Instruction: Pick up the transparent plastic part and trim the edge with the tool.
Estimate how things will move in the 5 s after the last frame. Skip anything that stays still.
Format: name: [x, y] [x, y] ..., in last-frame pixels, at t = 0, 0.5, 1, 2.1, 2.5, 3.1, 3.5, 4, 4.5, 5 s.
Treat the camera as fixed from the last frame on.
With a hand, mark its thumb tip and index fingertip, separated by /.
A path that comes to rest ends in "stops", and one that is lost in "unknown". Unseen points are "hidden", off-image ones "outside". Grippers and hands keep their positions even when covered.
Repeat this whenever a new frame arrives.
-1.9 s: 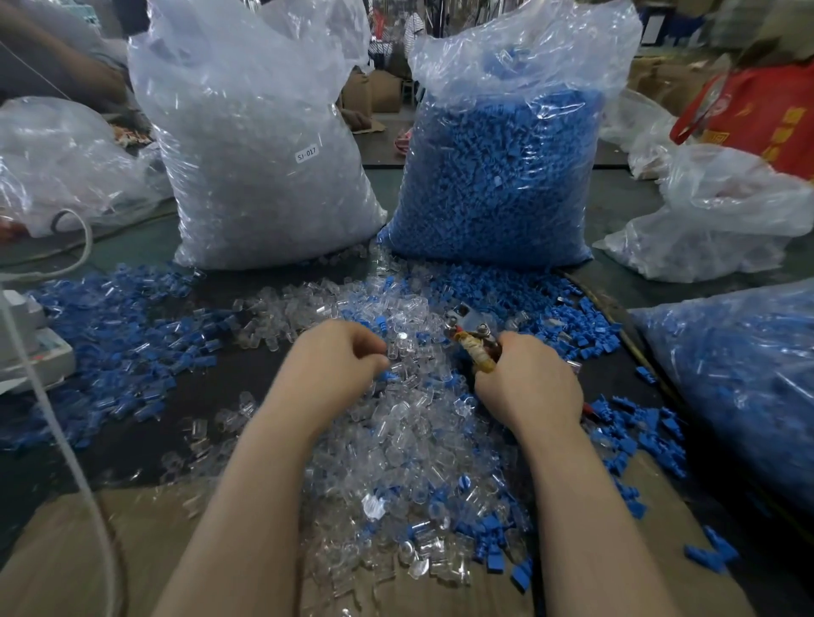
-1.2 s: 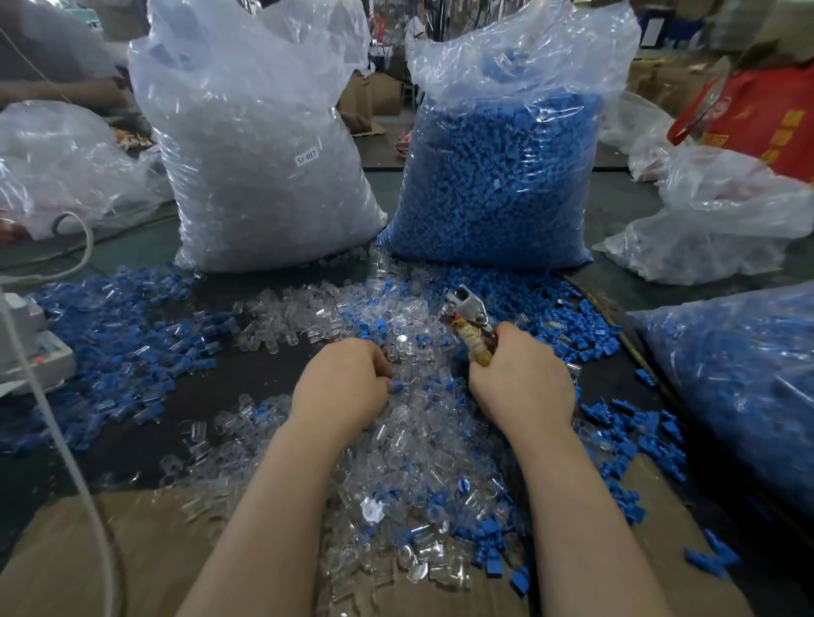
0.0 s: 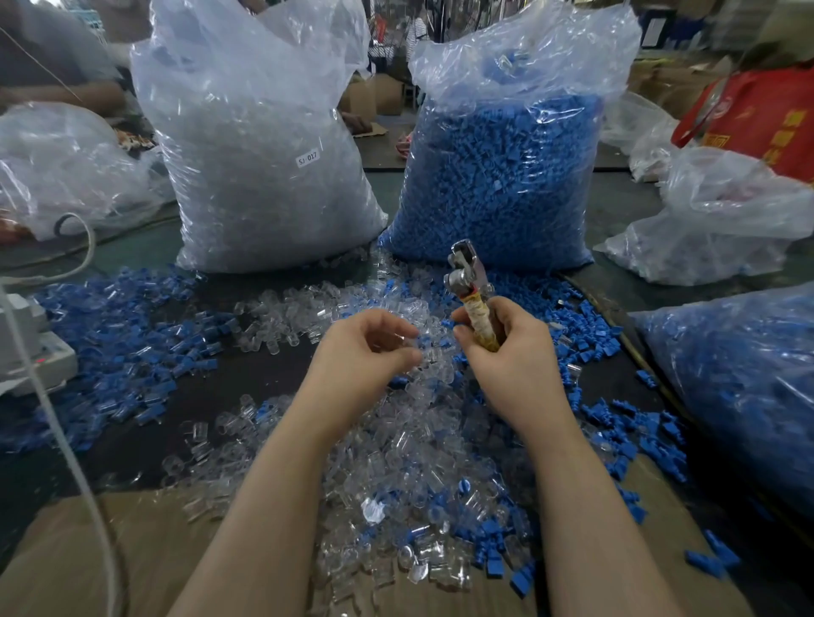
cutting pliers with yellow taped handle: [474, 300] [476, 299] [472, 297] [458, 297] [463, 312] [447, 329] [448, 329] [447, 329] [447, 327] [461, 321]
small transparent plastic part: [418, 343] [425, 332] [419, 319] [428, 321] [409, 306] [410, 299] [407, 297] [407, 297] [384, 299] hidden
small blue plastic insert: [450, 323] [444, 324] [439, 327] [436, 319] [412, 303] [414, 296] [411, 293] [411, 294] [387, 297] hidden
left hand: [422, 354]/[421, 338] [433, 349]/[428, 325] [430, 319]/[402, 334] [436, 329]/[427, 323] [411, 312]/[407, 306] [408, 307]/[406, 298] [406, 304]/[403, 294] [406, 306]/[404, 298] [383, 309]/[378, 299] [181, 382]/[187, 371]
right hand: [453, 326]/[456, 323] [450, 325]/[451, 321] [445, 325]/[450, 317] [442, 329]/[443, 317] [446, 341]/[449, 333] [443, 361]/[439, 349] [441, 364]/[440, 352] [450, 368]/[439, 356] [452, 362]/[444, 346] [464, 354]/[467, 348]

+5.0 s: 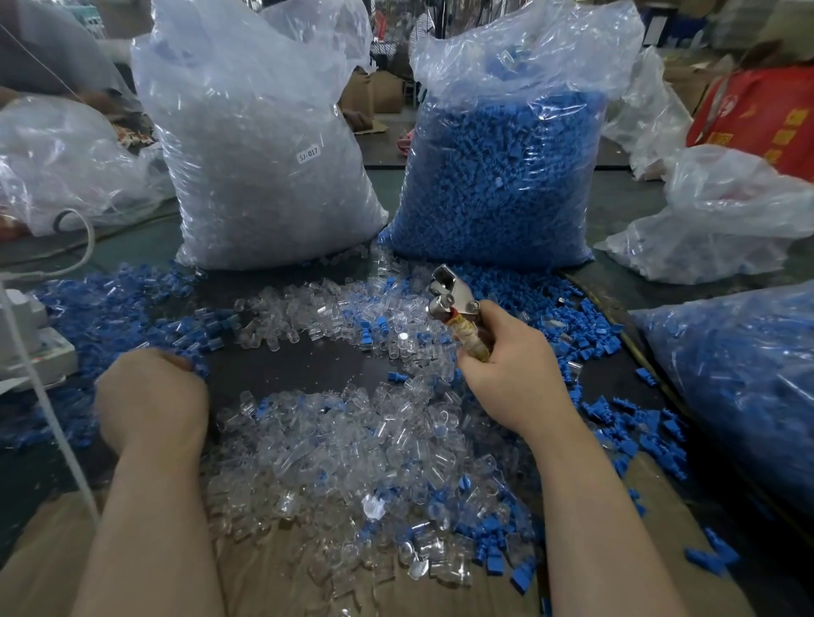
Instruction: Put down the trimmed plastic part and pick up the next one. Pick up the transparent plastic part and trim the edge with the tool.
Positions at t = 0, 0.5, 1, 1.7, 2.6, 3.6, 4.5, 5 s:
cutting pliers with yellow taped handle: [460, 318] [483, 319] [467, 344] [466, 321] [473, 294] [486, 292] [500, 281] [507, 281]
small transparent plastic part: hidden hidden hidden hidden [430, 320] [411, 329] [430, 307] [447, 313]
small blue plastic insert: hidden hidden hidden hidden [437, 316] [446, 322] [451, 300] [455, 299]
left hand: [179, 379]/[185, 367] [353, 355]/[347, 347] [385, 362]/[405, 355] [398, 362]/[404, 366] [438, 325]/[443, 318] [412, 329]/[408, 334] [430, 314]/[426, 305] [455, 327]/[449, 298]
right hand: [463, 351]/[466, 345] [487, 342]/[488, 336] [472, 359]/[491, 367] [466, 341]/[474, 342] [440, 320]/[437, 324] [444, 322]/[452, 319] [455, 302]/[463, 308] [464, 299]/[465, 307]

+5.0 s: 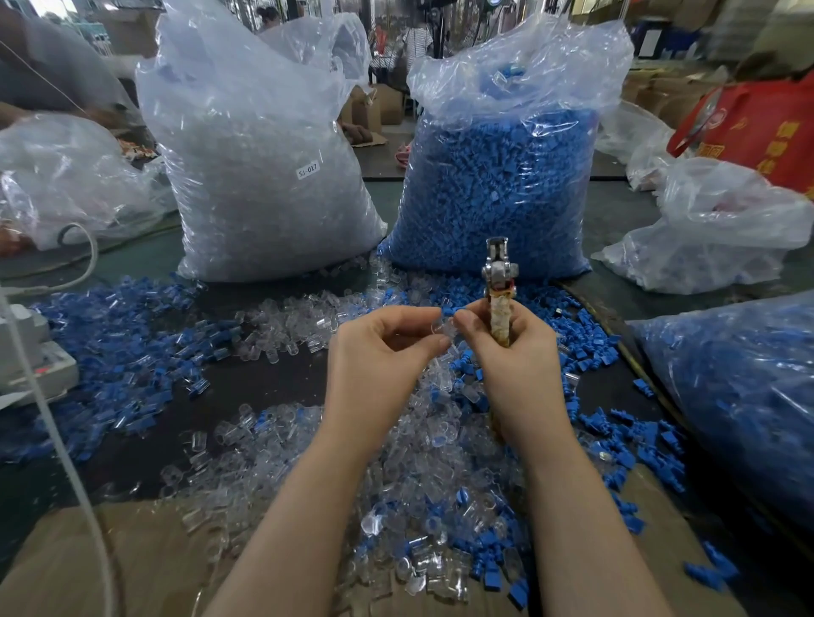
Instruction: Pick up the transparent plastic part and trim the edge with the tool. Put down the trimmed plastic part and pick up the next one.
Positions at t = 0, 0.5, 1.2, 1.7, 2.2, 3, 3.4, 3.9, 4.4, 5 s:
cutting pliers with yellow taped handle: [500, 294] [492, 290] [473, 297] [468, 303] [448, 336] [445, 339] [449, 334] [456, 330] [440, 341] [510, 321]
small transparent plastic part: [441, 326] [425, 311] [434, 315] [418, 313] [407, 308] [407, 310] [379, 303] hidden hidden hidden
small blue plastic insert: [449, 312] [443, 308] [442, 312] [423, 311] [411, 304] [411, 306] [381, 301] hidden hidden hidden
left hand: [449, 339]/[443, 311] [419, 310]/[417, 309] [439, 322]/[440, 312] [418, 318]/[417, 314] [405, 316]/[405, 310] [405, 320]/[405, 314] [375, 311]/[374, 305] [187, 383]/[181, 385] [425, 310]/[428, 350] [402, 355]/[378, 350]
right hand: [458, 311]/[459, 319] [453, 313]/[453, 315] [444, 315]/[449, 324] [442, 329]/[437, 328] [433, 367]/[431, 358] [454, 374]/[439, 370] [454, 367]/[443, 361] [456, 361]/[459, 364] [450, 373]/[450, 361] [522, 361]/[539, 357]

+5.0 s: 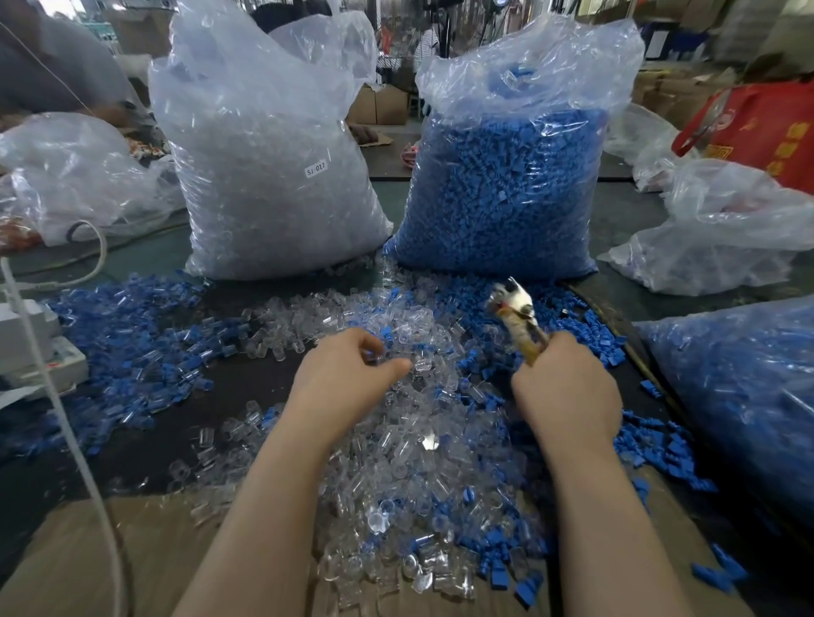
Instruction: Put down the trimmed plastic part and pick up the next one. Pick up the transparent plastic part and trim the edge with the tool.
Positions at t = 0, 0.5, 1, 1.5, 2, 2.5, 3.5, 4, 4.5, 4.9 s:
cutting pliers with yellow taped handle: [519, 322] [478, 351] [475, 326] [475, 311] [458, 313] [465, 312] [493, 348] [468, 369] [468, 326] [479, 289]
small transparent plastic part: hidden hidden hidden hidden [414, 354] [411, 326] [391, 324] [395, 328] [408, 332] [420, 324]
left hand: [411, 354]/[386, 349] [423, 394]/[405, 353] [403, 389]/[414, 364] [424, 383]/[420, 366] [417, 358]/[410, 352] [408, 338]/[410, 322] [390, 324]/[384, 336] [394, 328]/[387, 338] [407, 334]/[401, 337] [418, 329]/[413, 324]
right hand: [531, 362]/[548, 358] [497, 385]/[505, 387] [475, 356]/[478, 357] [466, 344]/[469, 339] [459, 355]/[453, 349] [458, 345]/[462, 345] [503, 380]/[516, 385] [479, 397]/[494, 398] [468, 359]/[478, 358] [442, 325]/[448, 329]

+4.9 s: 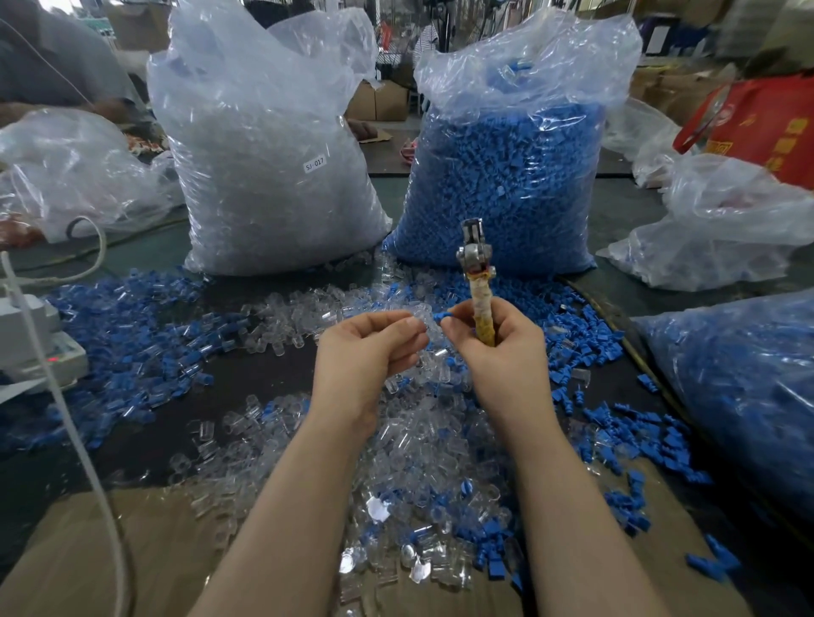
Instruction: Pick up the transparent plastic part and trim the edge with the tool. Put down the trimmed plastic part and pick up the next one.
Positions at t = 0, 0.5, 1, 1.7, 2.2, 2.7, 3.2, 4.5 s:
cutting pliers with yellow taped handle: [480, 282] [470, 284] [463, 284] [444, 311] [430, 329] [428, 330] [452, 318] [468, 360]
small transparent plastic part: [421, 318] [430, 319] [429, 312] [386, 295] [385, 296] [385, 296] [297, 320] hidden
small blue plastic insert: [440, 315] [437, 314] [436, 310] [390, 291] [388, 291] [389, 293] hidden hidden
left hand: [418, 322]/[414, 318] [432, 325]/[429, 319] [431, 321]/[429, 312] [385, 299]/[384, 296] [384, 301]/[382, 295] [383, 303]/[383, 298] [294, 319]/[292, 319] [368, 362]/[368, 363]
right hand: [442, 319]/[449, 323] [441, 318]/[450, 324] [438, 318]/[441, 324] [433, 350]/[437, 347] [424, 370]/[432, 360] [440, 376]/[430, 368] [451, 356]/[459, 353] [466, 385]/[490, 388]

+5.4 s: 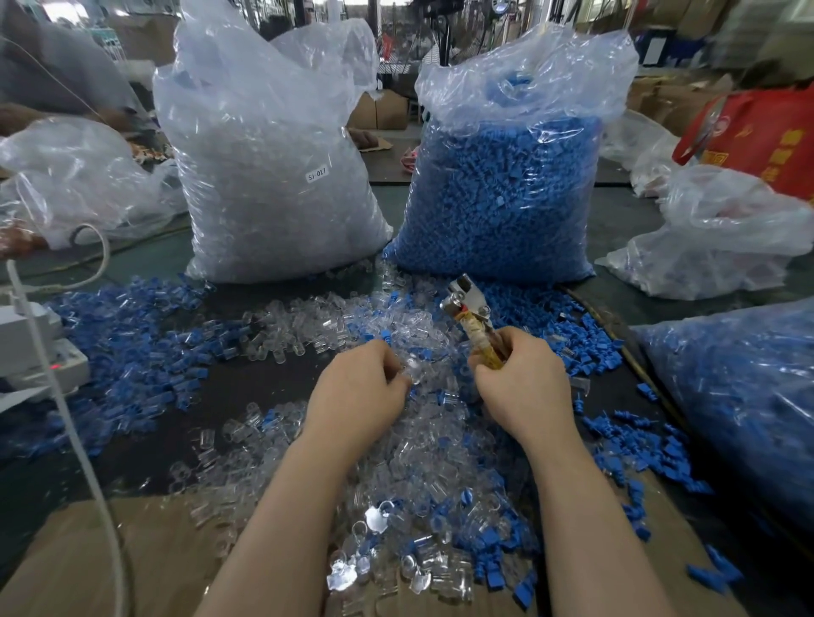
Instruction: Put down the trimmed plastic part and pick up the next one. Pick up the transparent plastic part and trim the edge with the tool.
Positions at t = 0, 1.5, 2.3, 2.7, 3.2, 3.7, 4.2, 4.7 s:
cutting pliers with yellow taped handle: [474, 324] [477, 293] [477, 290] [475, 290] [460, 294] [449, 323] [440, 336] [434, 336]
small transparent plastic part: [407, 369] [412, 317] [419, 321] [434, 323] [427, 321] [402, 307] [398, 305] [391, 303]
small blue plastic insert: hidden [438, 323] [435, 319] [439, 315] [433, 317] [406, 303] [401, 301] [394, 298]
left hand: [405, 368]/[397, 369] [404, 325]/[414, 317] [418, 325]/[414, 321] [435, 329]/[432, 323] [432, 328]/[427, 326] [401, 312]/[399, 312] [397, 311]/[395, 309] [391, 310]/[390, 307]
right hand: [471, 353]/[482, 353] [444, 323]/[449, 329] [439, 319]/[446, 326] [443, 318]/[451, 327] [439, 327]/[441, 335] [437, 369]/[437, 358] [437, 384]/[435, 371] [442, 387]/[434, 378]

